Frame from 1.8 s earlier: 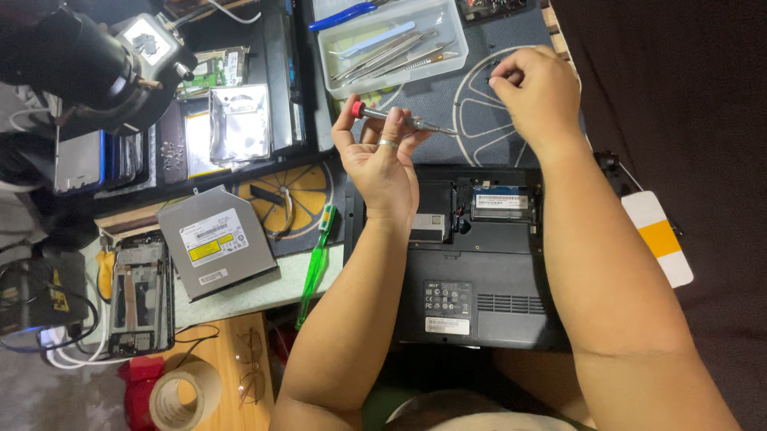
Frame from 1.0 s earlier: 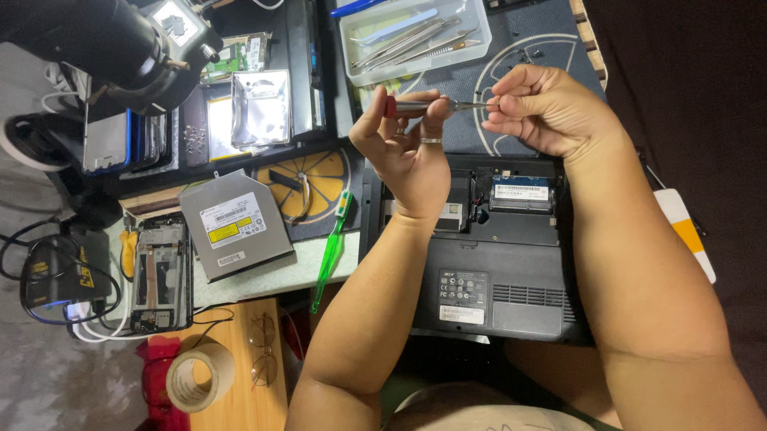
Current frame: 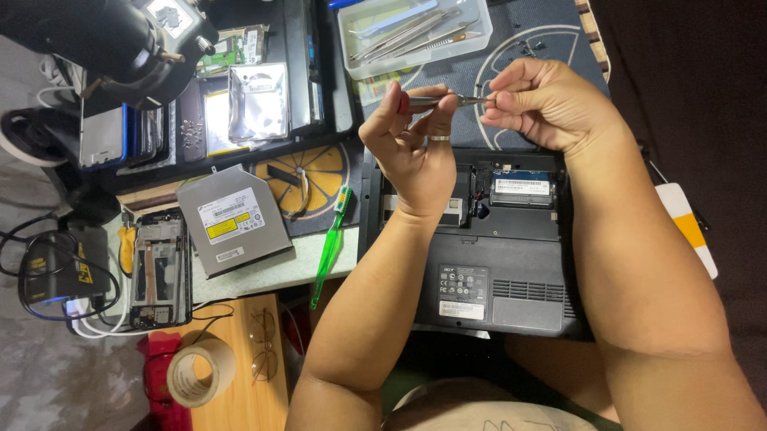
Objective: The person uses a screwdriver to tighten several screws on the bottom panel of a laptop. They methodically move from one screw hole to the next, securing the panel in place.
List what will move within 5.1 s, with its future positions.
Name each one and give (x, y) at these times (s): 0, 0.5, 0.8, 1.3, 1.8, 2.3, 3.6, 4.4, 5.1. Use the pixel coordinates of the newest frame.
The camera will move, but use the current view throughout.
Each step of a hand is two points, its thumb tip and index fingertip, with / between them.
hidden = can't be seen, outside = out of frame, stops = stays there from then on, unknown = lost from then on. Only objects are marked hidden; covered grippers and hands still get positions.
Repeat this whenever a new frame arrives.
red-capped precision screwdriver: (439, 102) (426, 94) (426, 93) (417, 95) (389, 125) (356, 188) (362, 187) (370, 191) (374, 191)
tiny screw: (489, 99) (484, 97) (477, 104) (474, 106) (432, 160) hidden hidden hidden hidden
left hand: (452, 104)/(398, 90) (433, 94)/(377, 79) (439, 90)/(379, 71) (436, 97)/(365, 68) (405, 138)/(355, 100) (375, 188)/(339, 156) (375, 191)/(344, 160) (391, 191)/(360, 164) (391, 190)/(367, 163)
right hand: (501, 91)/(498, 85) (499, 90)/(489, 77) (491, 95)/(483, 77) (488, 98)/(479, 79) (450, 166)/(444, 146) (431, 174)/(427, 159) (433, 177)/(429, 163) stops

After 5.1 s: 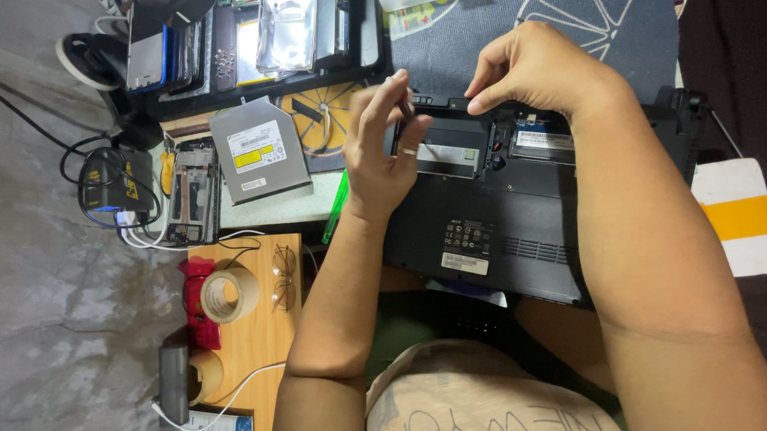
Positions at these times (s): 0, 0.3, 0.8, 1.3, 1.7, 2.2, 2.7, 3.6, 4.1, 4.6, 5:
left hand: (424, 113)/(400, 74) (413, 111)/(401, 73) (420, 111)/(400, 75) (412, 111)/(404, 80) (420, 112)/(414, 89) (421, 114)/(413, 89) (414, 114)/(401, 89) (415, 108)/(408, 81) (423, 114)/(425, 84) (417, 102)/(413, 71) (426, 107)/(428, 76)
right hand: (474, 112)/(472, 97) (474, 110)/(472, 97) (462, 123)/(425, 117) (457, 122)/(426, 126) (449, 125)/(429, 116) (450, 127)/(427, 119) (451, 128)/(428, 120) (455, 122)/(428, 126) (457, 123)/(431, 117) (463, 120)/(431, 123) (449, 118)/(429, 110)

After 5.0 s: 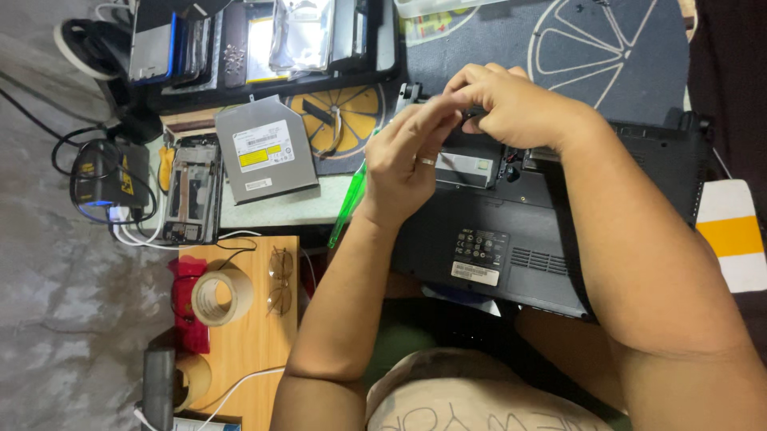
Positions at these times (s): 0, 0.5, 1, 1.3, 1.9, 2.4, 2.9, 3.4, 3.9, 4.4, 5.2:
red-capped precision screwdriver: hidden hidden (430, 116) (429, 114) (352, 63) (458, 43) (465, 29) (458, 13) (467, 16) (495, 17) (555, 105)
black Acer laptop: (531, 211) (530, 212) (533, 210) (531, 211) (539, 205) (516, 210) stops
left hand: (449, 121)/(456, 92) (440, 118)/(439, 88) (430, 115)/(429, 84) (427, 122)/(427, 89) (353, 47)/(305, 33) (443, 42)/(411, 13) (447, 21)/outside (456, 11)/outside (468, 16)/outside (514, 31)/outside (554, 106)/(582, 61)
right hand: (464, 132)/(444, 123) (464, 135)/(447, 126) (466, 136)/(446, 129) (461, 137)/(446, 132) (439, 143)/(452, 127) outside (542, 38)/(550, 27) (531, 32)/(534, 31) (531, 39)/(532, 37) (541, 51)/(544, 52) (542, 133)/(546, 123)

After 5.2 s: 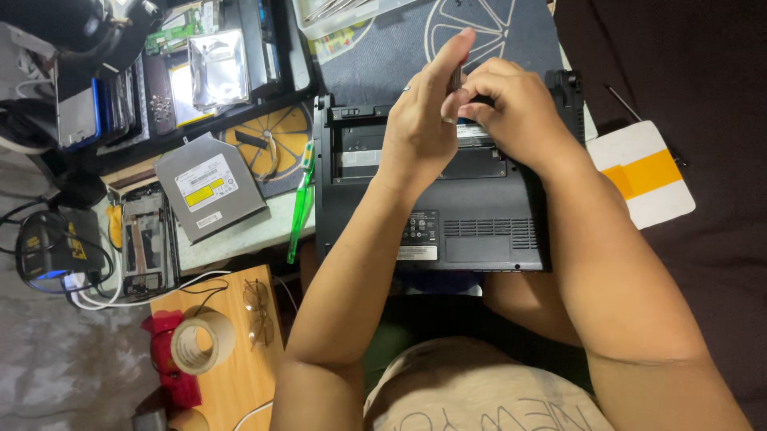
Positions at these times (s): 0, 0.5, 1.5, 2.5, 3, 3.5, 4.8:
left hand: (459, 83)/(463, 37) (457, 95)/(459, 46) (481, 90)/(475, 44) (488, 88)/(483, 44) (470, 76)/(475, 42) (473, 89)/(485, 41) (462, 86)/(485, 44)

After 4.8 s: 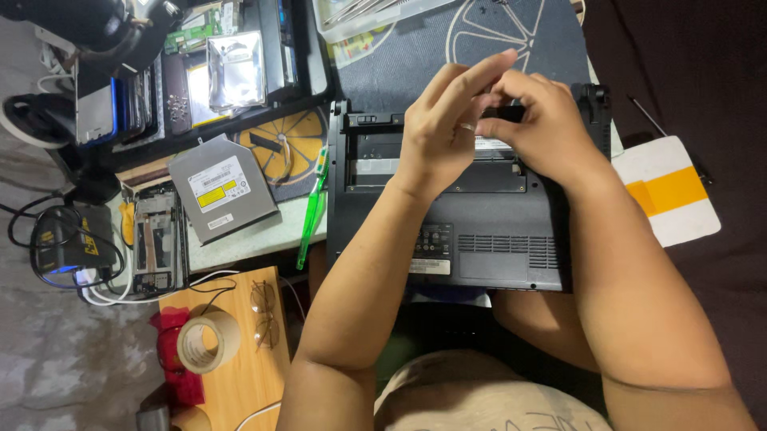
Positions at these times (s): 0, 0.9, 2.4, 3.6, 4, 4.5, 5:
red-capped precision screwdriver: (485, 96) (467, 80) (386, 44) (410, 51) (414, 56) (413, 60) (421, 60)
left hand: (480, 91)/(507, 49) (472, 75)/(455, 31) (376, 37)/(331, 17) (427, 53)/(359, 20) (426, 53)/(358, 16) (424, 61)/(359, 23) (436, 59)/(370, 16)
right hand: (477, 123)/(489, 105) (502, 98)/(485, 85) outside (477, 85)/(479, 83) (476, 83)/(478, 82) (479, 79)/(481, 79) (475, 85)/(480, 86)

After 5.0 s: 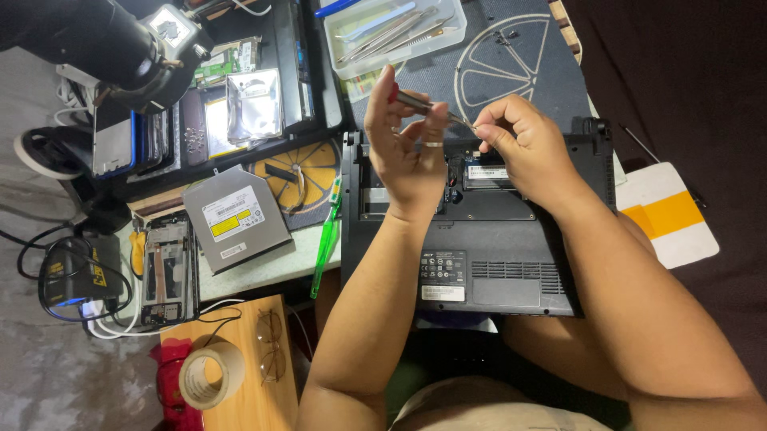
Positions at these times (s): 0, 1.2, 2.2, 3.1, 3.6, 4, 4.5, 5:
red-capped precision screwdriver: (430, 110) (486, 121) (486, 123) (487, 128) (486, 134) (488, 124) (475, 136) (469, 134)
left hand: (443, 109)/(385, 74) (491, 136)/(494, 93) (504, 136)/(501, 93) (488, 130)/(498, 96) (496, 138)/(502, 100) (490, 126)/(501, 92) (493, 147)/(487, 100) (476, 136)/(479, 92)
right hand: (477, 129)/(482, 130) (509, 147)/(483, 142) (495, 146)/(484, 144) (487, 151)/(482, 140) (491, 147)/(484, 141) (483, 153)/(481, 144) (485, 156)/(482, 145) (481, 154)/(477, 150)

